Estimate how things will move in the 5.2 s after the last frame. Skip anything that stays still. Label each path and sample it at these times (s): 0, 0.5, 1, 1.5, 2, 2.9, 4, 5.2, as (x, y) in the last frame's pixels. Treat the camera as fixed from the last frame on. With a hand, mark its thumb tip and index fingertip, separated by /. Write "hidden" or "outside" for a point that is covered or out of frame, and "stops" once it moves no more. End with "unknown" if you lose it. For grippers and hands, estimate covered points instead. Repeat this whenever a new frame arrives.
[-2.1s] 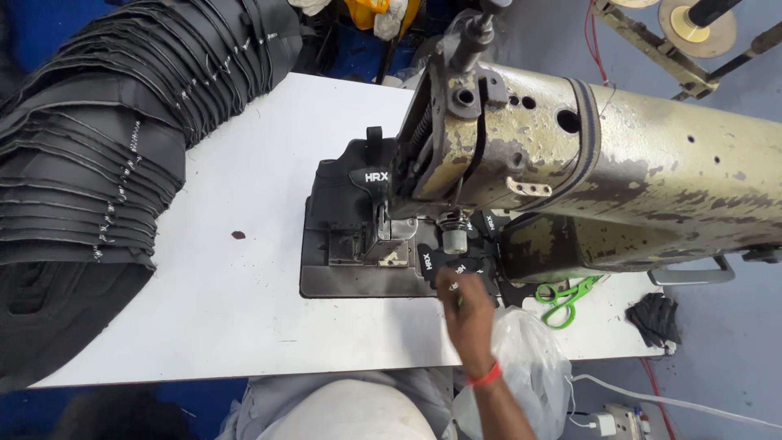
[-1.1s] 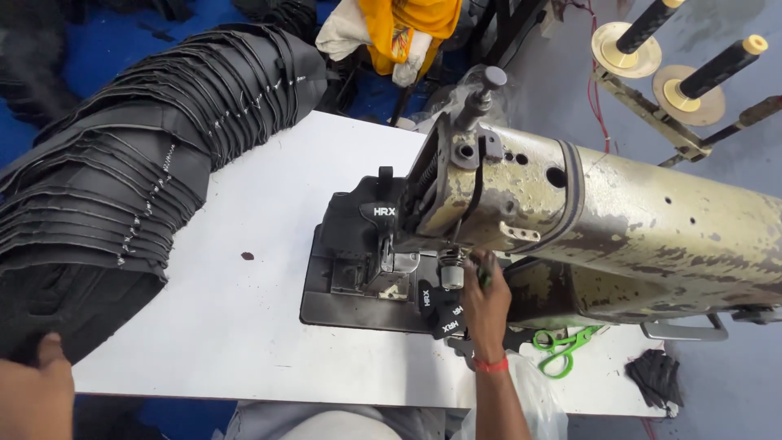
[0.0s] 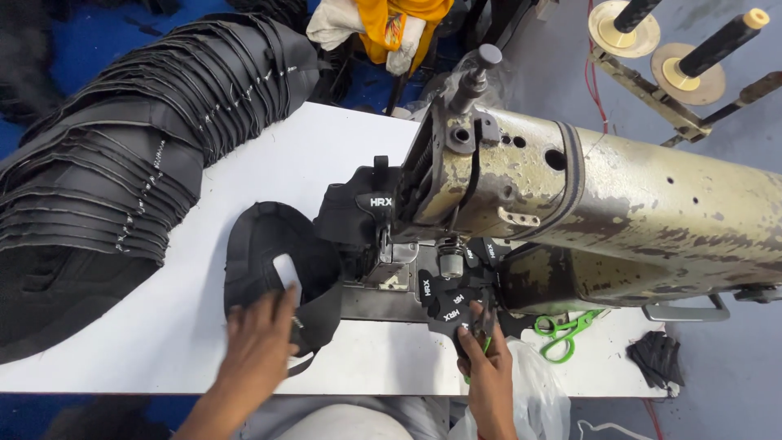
black shoe upper: (281, 279) (319, 374) (403, 348) (396, 337) (400, 353) (391, 352) (381, 362) (374, 344)
black HRX logo patch: (470, 328) (475, 340) (469, 312) (411, 435) (401, 371) (390, 360) (386, 365) (373, 353)
small green thread snips: (480, 351) (474, 362) (513, 323) (486, 433) (456, 374) (486, 348) (446, 326) (438, 314)
left hand: (296, 346)/(294, 284) (308, 379)/(308, 359) (387, 371)/(376, 331) (393, 331)/(393, 312) (390, 344)/(395, 321) (391, 334)/(380, 325) (386, 341)/(374, 334) (373, 327)/(365, 321)
right hand: (461, 331)/(468, 312) (456, 364)/(454, 360) (483, 320)/(486, 315) (438, 422)/(440, 417) (419, 357)/(422, 370) (439, 332)/(447, 309) (401, 354)/(425, 327) (397, 350)/(426, 307)

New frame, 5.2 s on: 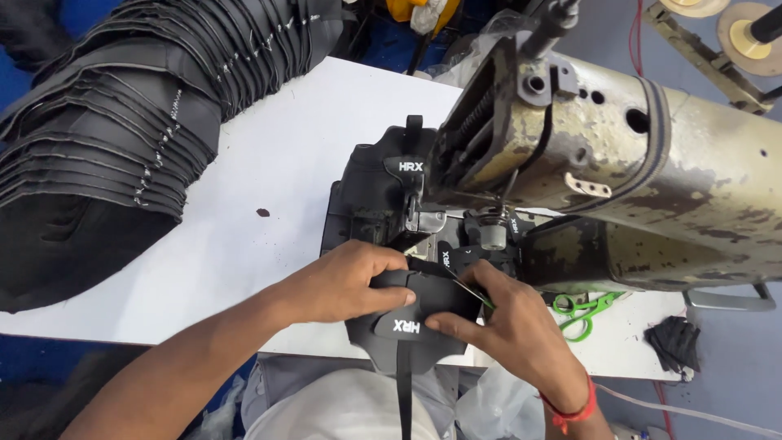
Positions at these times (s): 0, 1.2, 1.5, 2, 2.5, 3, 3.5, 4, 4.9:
black shoe upper: (411, 318) (392, 200) (398, 191) (415, 184) (394, 176) (390, 192) (409, 196) (423, 219) (391, 198)
black HRX logo patch: (404, 326) (401, 250) (403, 242) (403, 217) (400, 212) (396, 213) (399, 202) stops
small green thread snips: (474, 292) hidden hidden hidden (466, 231) (463, 232) (458, 242) (462, 237) (470, 228)
left hand: (407, 300)/(397, 294) (398, 240)/(407, 231) (395, 238)/(402, 222) (398, 206)/(406, 199) (380, 204)/(376, 168) (402, 228)/(395, 185) (399, 218)/(401, 174) (403, 222)/(399, 185) (400, 236)/(374, 195)
right hand: (430, 325)/(460, 283) (428, 259)/(435, 239) (427, 246)/(434, 220) (425, 232)/(436, 218) (462, 250)/(421, 221) (460, 251)/(423, 222) (434, 230)/(448, 226) (456, 227)/(446, 206) (462, 226)/(452, 209)

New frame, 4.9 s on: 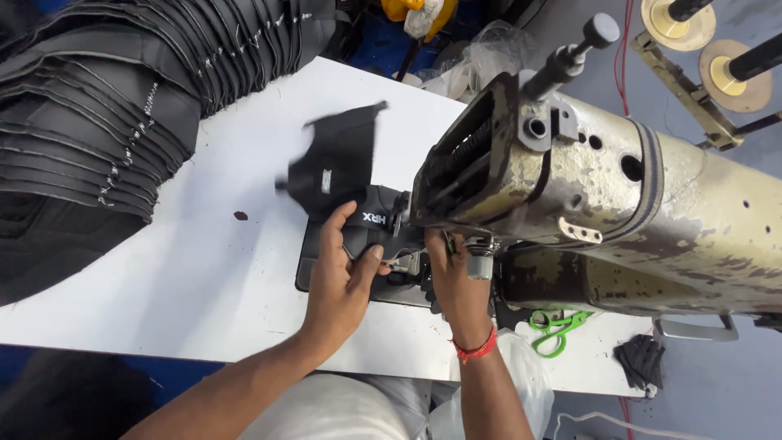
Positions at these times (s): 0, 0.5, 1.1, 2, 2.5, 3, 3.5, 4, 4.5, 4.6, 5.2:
black shoe upper: (336, 155) (336, 155) (336, 155) (321, 163) (318, 156) (311, 144) (388, 66) (405, 104) stops
black shoe upper: (373, 235) (374, 224) (386, 235) (340, 320) (340, 320) (340, 320) (340, 320) (380, 279) (354, 289) (353, 290) (360, 280)
black HRX logo patch: (375, 219) (378, 218) (383, 214) (373, 242) (373, 242) (373, 242) (373, 242) (385, 251) stops
small green thread snips: (450, 244) (447, 252) (441, 262) hidden hidden hidden (476, 307) (465, 278) (441, 261) stops
left hand: (380, 251)/(356, 207) (374, 251)/(357, 206) (374, 249)/(370, 203) (315, 194)/(300, 177) (294, 215)/(286, 199) (290, 229)/(293, 211) (314, 193)/(297, 126) (379, 282)/(372, 232) (383, 248)/(371, 238) (379, 243)/(371, 237) (377, 282)/(380, 236)
right hand: (442, 242)/(433, 225) (437, 252)/(431, 240) (428, 248)/(437, 242) (460, 278)/(463, 276) (338, 227)/(372, 231) (332, 219)/(365, 218) (454, 289)/(450, 276) (435, 269)/(432, 253) (403, 266)/(416, 263) (410, 263)/(425, 261) (407, 258)/(406, 258)

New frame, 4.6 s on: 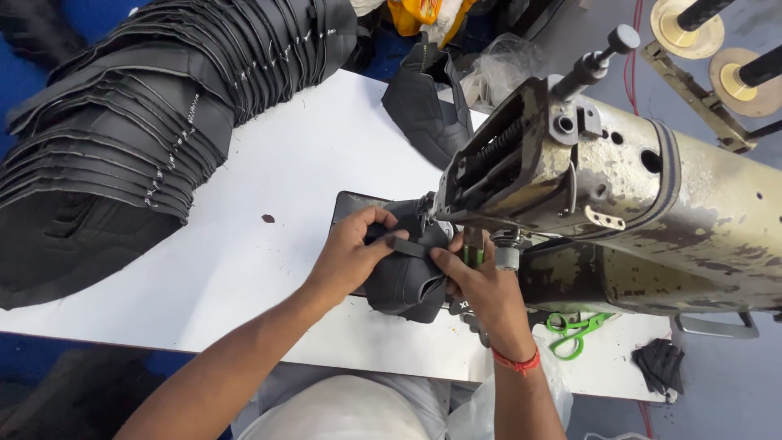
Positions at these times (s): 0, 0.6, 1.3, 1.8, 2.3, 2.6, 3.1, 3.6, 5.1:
black shoe upper: (403, 263) (412, 253) (405, 246) (408, 250) (408, 251) (409, 248) (413, 245) (409, 230) (415, 206)
black HRX logo patch: (412, 244) (413, 244) (409, 239) (409, 242) (410, 241) (409, 241) (412, 240) (409, 241) (413, 218)
small green thread snips: (472, 252) (469, 249) (466, 249) (468, 288) (476, 257) (475, 253) (469, 251) (466, 252) (456, 293)
left hand: (405, 236)/(396, 232) (405, 272)/(406, 230) (405, 246)/(399, 229) (409, 249)/(395, 231) (408, 249)/(396, 230) (409, 247)/(397, 229) (406, 248)/(393, 211) (407, 240)/(406, 236) (412, 238)/(401, 194)
right hand: (436, 255)/(449, 253) (433, 250)/(431, 251) (433, 249)/(435, 248) (459, 245)/(448, 244) (443, 254)/(450, 244) (441, 252)/(446, 243) (433, 249)/(443, 233) (431, 247)/(443, 228) (429, 266)/(446, 251)

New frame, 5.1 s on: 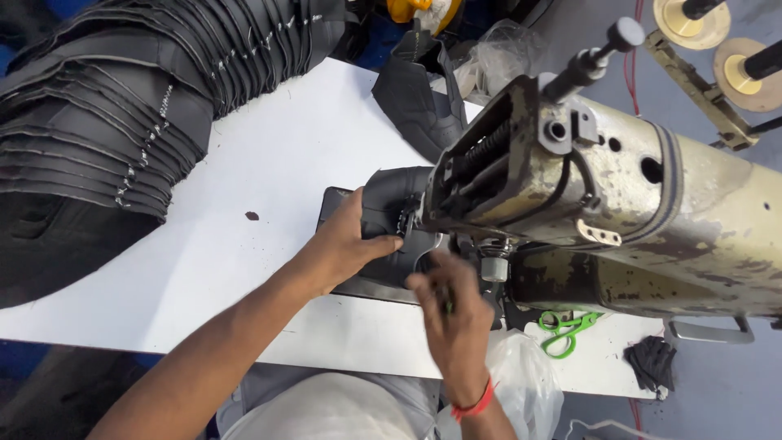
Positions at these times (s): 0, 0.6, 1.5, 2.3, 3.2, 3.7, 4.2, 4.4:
black shoe upper: (393, 226) (397, 219) (401, 210) (388, 240) (392, 238) (400, 237) (395, 227) (395, 220)
black HRX logo patch: (402, 222) (406, 212) (411, 201) (386, 231) (390, 240) (397, 238) hidden hidden
small green thread snips: (446, 301) (424, 303) (430, 289) hidden hidden hidden hidden hidden
left hand: (400, 244)/(390, 195) (405, 238)/(392, 185) (406, 218)/(395, 176) (386, 200)/(394, 172) (381, 256)/(398, 219) (398, 251)/(403, 209) (399, 225)/(418, 198) (403, 215)/(421, 201)
right hand: (419, 273)/(437, 256) (405, 283)/(418, 254) (412, 268)/(424, 239) (430, 279)/(416, 245) (432, 263)/(424, 243) (447, 257)/(433, 234) (449, 262)/(436, 233) (454, 273)/(439, 231)

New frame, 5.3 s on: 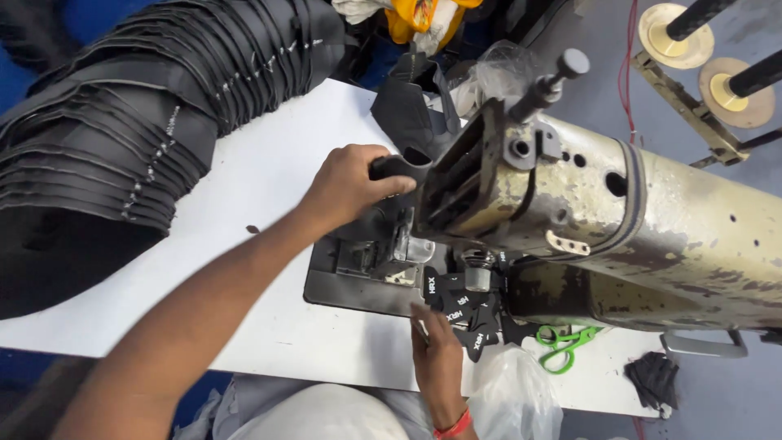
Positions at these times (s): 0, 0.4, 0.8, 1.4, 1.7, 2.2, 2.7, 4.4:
black shoe upper: (385, 202) (377, 204) (374, 211) (372, 214) (372, 214) (378, 207) (370, 207) (366, 200)
black shoe upper: (68, 257) (68, 257) (68, 257) (68, 257) (68, 257) (68, 257) (68, 257) (100, 350)
black HRX logo patch: hidden (371, 206) (368, 212) (367, 214) (367, 214) (374, 207) (364, 204) (350, 197)
small green thread snips: hidden (399, 358) (398, 361) (404, 361) (408, 362) (411, 365) (419, 365) (481, 313)
left hand: (409, 196)/(397, 181) (356, 152)/(364, 182) (345, 194)/(359, 190) (342, 194)/(358, 191) (303, 167)/(355, 184) (350, 179)/(368, 162) (363, 169)/(365, 185) (47, 296)/(19, 261)
right hand: (415, 324)/(414, 305) (399, 361)/(394, 330) (398, 365)/(393, 335) (401, 358)/(398, 331) (402, 360)/(401, 335) (410, 364)/(406, 340) (419, 363)/(413, 338) (466, 299)/(467, 287)

